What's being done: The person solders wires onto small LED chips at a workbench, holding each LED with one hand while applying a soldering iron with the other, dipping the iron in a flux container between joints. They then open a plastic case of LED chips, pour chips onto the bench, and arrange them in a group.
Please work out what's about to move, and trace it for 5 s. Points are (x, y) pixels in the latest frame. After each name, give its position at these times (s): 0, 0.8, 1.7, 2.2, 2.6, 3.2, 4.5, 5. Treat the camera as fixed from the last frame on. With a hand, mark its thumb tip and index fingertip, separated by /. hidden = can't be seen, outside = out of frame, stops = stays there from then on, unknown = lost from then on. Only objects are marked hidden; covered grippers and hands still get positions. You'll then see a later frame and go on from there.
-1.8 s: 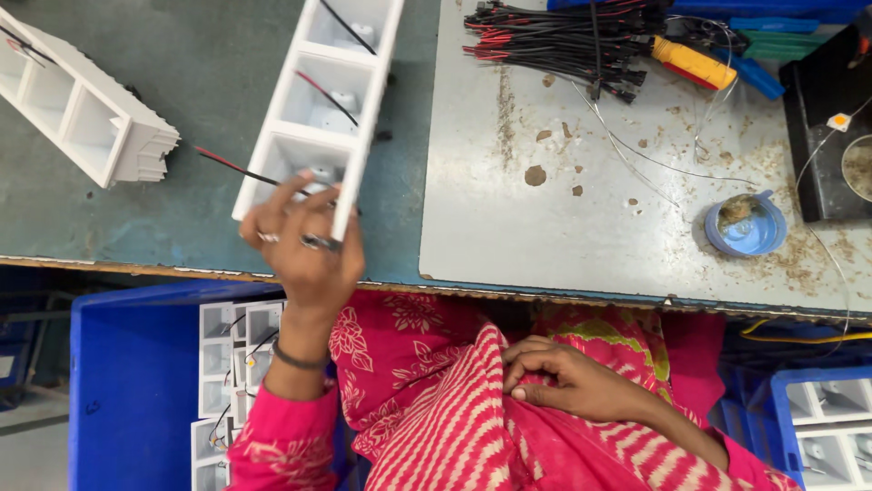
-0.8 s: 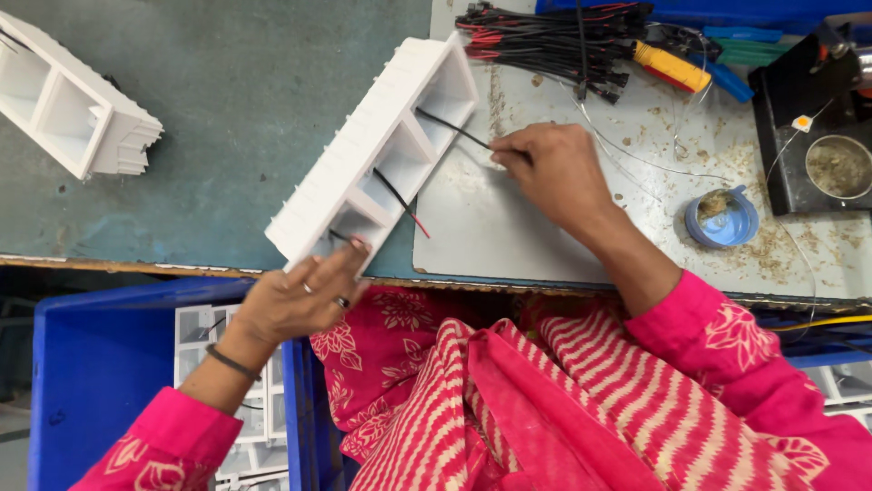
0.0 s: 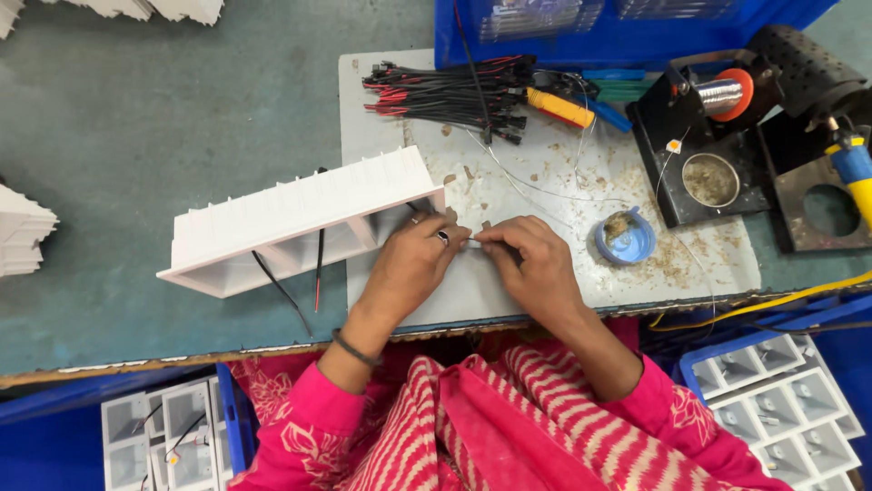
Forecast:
black wire with red tip: (447, 228) (420, 207) (432, 202) (435, 199) (435, 203) stops
clear plastic LED tray: hidden hidden hidden hidden outside (499, 199) (510, 187) (507, 187)
clear plastic tray lid: hidden hidden hidden hidden outside (505, 196) (518, 188) (514, 186)
left hand: (458, 243)/(465, 230) (441, 233)/(454, 215) (454, 228)/(461, 214) (455, 224)/(460, 212) (456, 229)/(462, 215) (512, 276)/(500, 193) (533, 279)/(518, 237) (523, 274)/(507, 238)
right hand: (489, 245)/(482, 234) outside unknown

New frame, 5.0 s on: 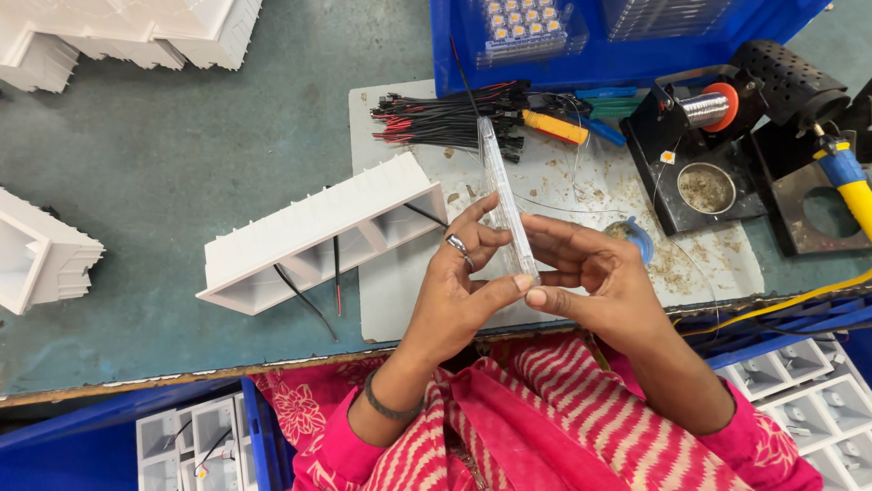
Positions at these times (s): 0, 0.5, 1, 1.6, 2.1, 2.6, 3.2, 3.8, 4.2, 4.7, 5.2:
clear plastic LED tray: (504, 202) (526, 196) (524, 194) (495, 186) (516, 177) (520, 191) (531, 186) (555, 179) (540, 190) (507, 180) (453, 167)
clear plastic tray lid: (511, 200) (533, 194) (534, 193) (503, 185) (524, 177) (527, 191) (540, 187) (566, 181) (580, 182) (575, 160) (602, 153)
left hand: (523, 282)/(507, 249) (543, 276)/(529, 245) (527, 279)/(518, 239) (521, 283)/(494, 216) (521, 284)/(512, 227) (518, 287)/(507, 258) (512, 278)/(500, 245) (499, 270)/(517, 217) (495, 264)/(511, 211) (473, 253)/(478, 208) (440, 243)/(433, 205)
right hand: (531, 295)/(525, 221) (561, 290)/(548, 208) (563, 284)/(576, 199) (518, 283)/(530, 219) (510, 295)/(532, 199) (515, 284)/(557, 197) (511, 274)/(551, 200) (520, 243)/(590, 180) (571, 238)/(642, 166) (579, 218)/(641, 163) (602, 213)/(675, 163)

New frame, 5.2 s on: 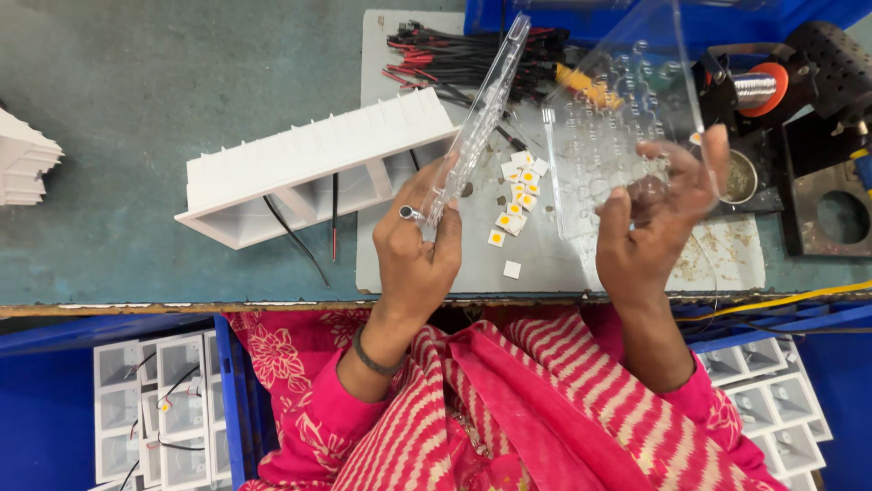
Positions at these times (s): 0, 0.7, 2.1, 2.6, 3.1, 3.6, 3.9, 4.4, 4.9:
black wire with red tip: (416, 161) (416, 161) (416, 161) (416, 161) (416, 161) (416, 161) (416, 161) (436, 182) (460, 193)
clear plastic LED tray: (477, 120) (488, 120) (555, 227) (696, 19) outside hidden hidden hidden hidden
clear plastic tray lid: (629, 130) (494, 117) (560, 231) (702, 16) outside hidden hidden hidden hidden
left hand: (450, 201)/(451, 159) (474, 200)/(457, 151) (461, 221)/(473, 204) (612, 61)/(608, 29) outside outside (464, 180)/(471, 153) (443, 201)/(445, 192) (469, 198)/(466, 190)
right hand: (617, 192)/(704, 150) (487, 229)/(475, 185) (640, 221)/(640, 168) (729, 220)/(770, 158) (685, 262)/(703, 217) (662, 267)/(657, 235) (644, 263)/(639, 236) (571, 282)/(565, 251) (519, 160)/(504, 134)

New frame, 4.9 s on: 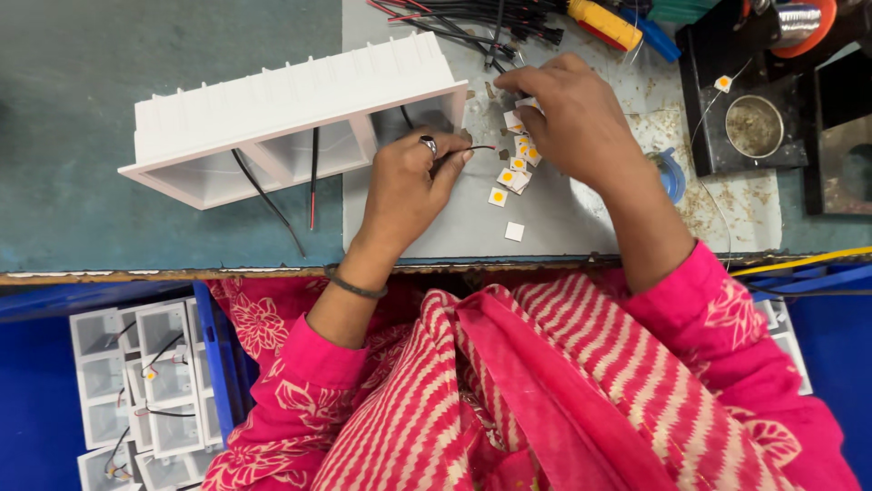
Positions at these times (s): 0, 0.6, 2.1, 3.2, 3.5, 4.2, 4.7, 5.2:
bunch of white and yellow LED chips: (519, 153) (526, 152) (529, 141) (525, 141) (521, 139) (513, 135) stops
right hand: (523, 111)/(508, 79) (521, 117)/(505, 81) (579, 142)/(571, 91) (555, 130)/(560, 66) (576, 138)/(561, 83) (520, 182)/(529, 118) (551, 215)/(578, 160) (524, 227)/(534, 184)

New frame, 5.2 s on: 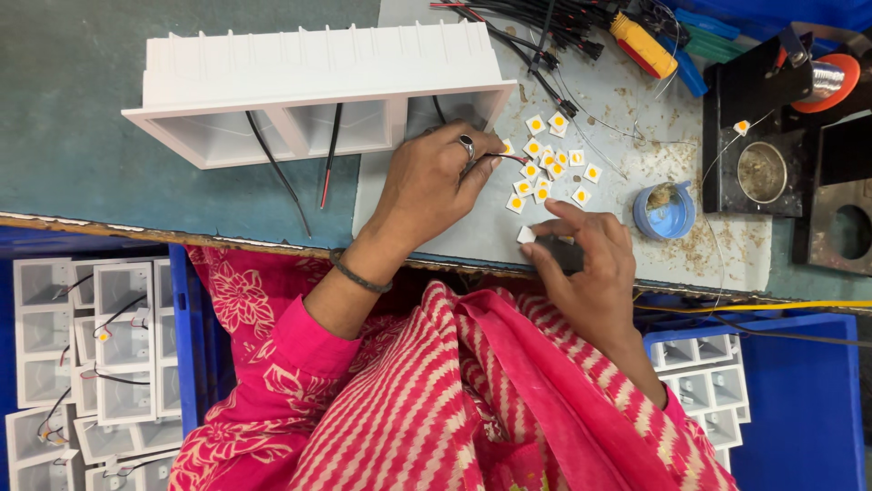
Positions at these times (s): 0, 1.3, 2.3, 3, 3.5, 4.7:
white three-compartment light housing: (320, 95) (304, 118) (302, 110) stops
black wire with red tip: (490, 154) (478, 211) (472, 202) stops
small blue flux cup: (664, 211) (595, 208) (527, 201) stops
left hand: (494, 159)/(498, 147) (489, 216)/(477, 218) (497, 206)/(479, 213) stops
right hand: (531, 245)/(550, 206) (567, 241)/(681, 195) (511, 241)/(610, 193) (509, 241)/(603, 196) (510, 237)/(611, 193) (509, 241)/(612, 194)

